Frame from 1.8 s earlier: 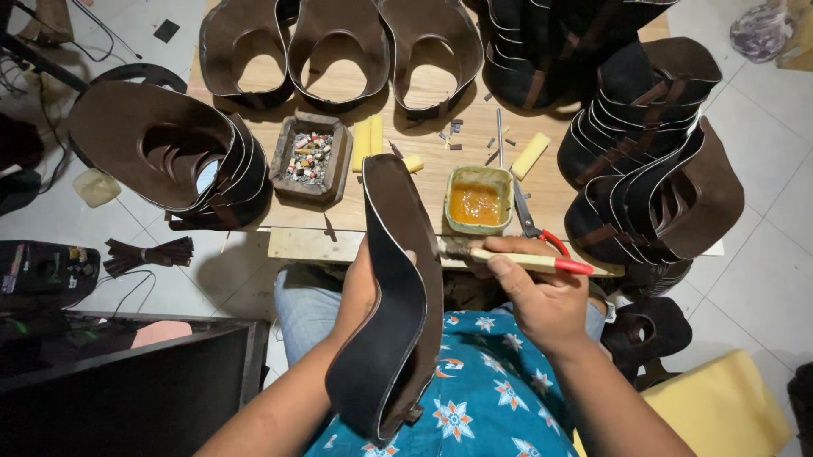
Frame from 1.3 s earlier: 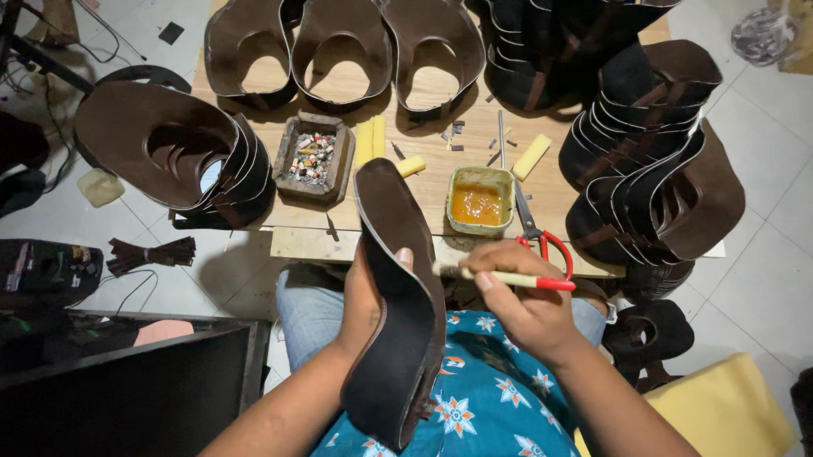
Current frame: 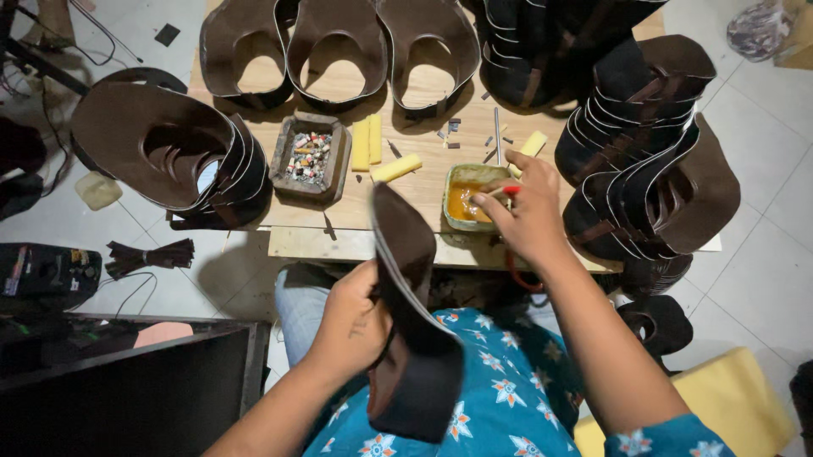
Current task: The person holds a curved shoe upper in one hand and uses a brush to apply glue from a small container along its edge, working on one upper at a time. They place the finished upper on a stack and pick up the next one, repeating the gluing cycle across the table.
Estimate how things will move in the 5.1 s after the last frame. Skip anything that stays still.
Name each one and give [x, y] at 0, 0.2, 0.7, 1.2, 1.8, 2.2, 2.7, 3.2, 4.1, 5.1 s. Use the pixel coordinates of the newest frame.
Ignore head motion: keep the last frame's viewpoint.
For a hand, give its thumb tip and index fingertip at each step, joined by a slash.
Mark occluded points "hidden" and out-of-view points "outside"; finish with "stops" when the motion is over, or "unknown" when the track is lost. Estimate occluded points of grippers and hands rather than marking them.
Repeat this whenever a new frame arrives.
black shoe upper with brown lining: [412, 315] [373, 308] [359, 263] [382, 299] [373, 279] [367, 310] [370, 313] [342, 258] [376, 238] [645, 139]
red-tipped glue brush: [493, 196] [479, 194] [526, 210] [506, 271] [487, 263] [475, 299] [478, 296] [556, 218] [523, 221] [523, 221]
left hand: [400, 289]/[405, 274] [397, 283]/[401, 276] [389, 245]/[385, 238] [404, 249]/[411, 226] [409, 252]/[415, 244] [399, 274]/[403, 235] [397, 268]/[399, 235] [362, 230]/[361, 206] [403, 252]/[401, 241] unknown
right hand: [479, 200]/[486, 189] [465, 203]/[476, 184] [510, 208]/[505, 207] [474, 274]/[475, 261] [455, 264]/[460, 248] [452, 306]/[456, 296] [447, 301]/[451, 286] [535, 212]/[526, 215] [475, 308]/[441, 250] [686, 240]/[624, 195]

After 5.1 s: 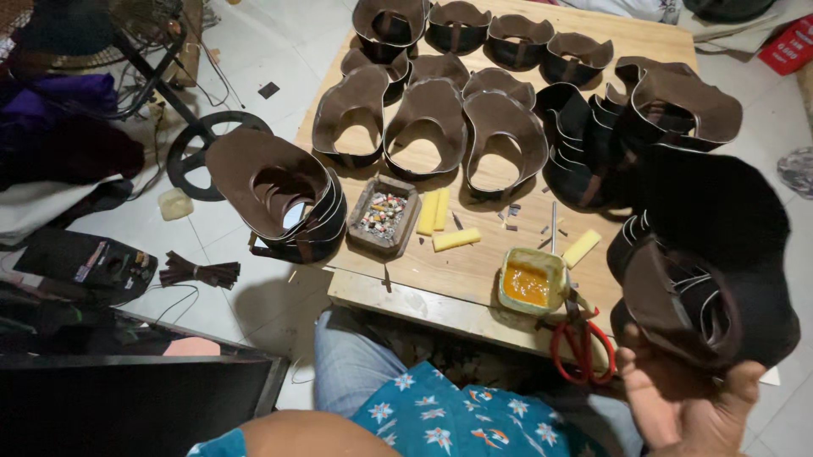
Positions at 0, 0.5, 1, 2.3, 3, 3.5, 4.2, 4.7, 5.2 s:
black shoe upper with brown lining: [711, 260] [791, 254] outside [678, 118] stops
black shoe upper with brown lining: [739, 314] [739, 314] [739, 314] [739, 314] [739, 314] [739, 314] [754, 306] [404, 300] [381, 331]
right hand: [756, 365]/[686, 308] outside/[777, 296] outside [741, 22]/outside outside/[803, 353] [713, 423]/[715, 409] [754, 332]/[774, 327] [561, 385]/[554, 359] [595, 281]/[581, 292]

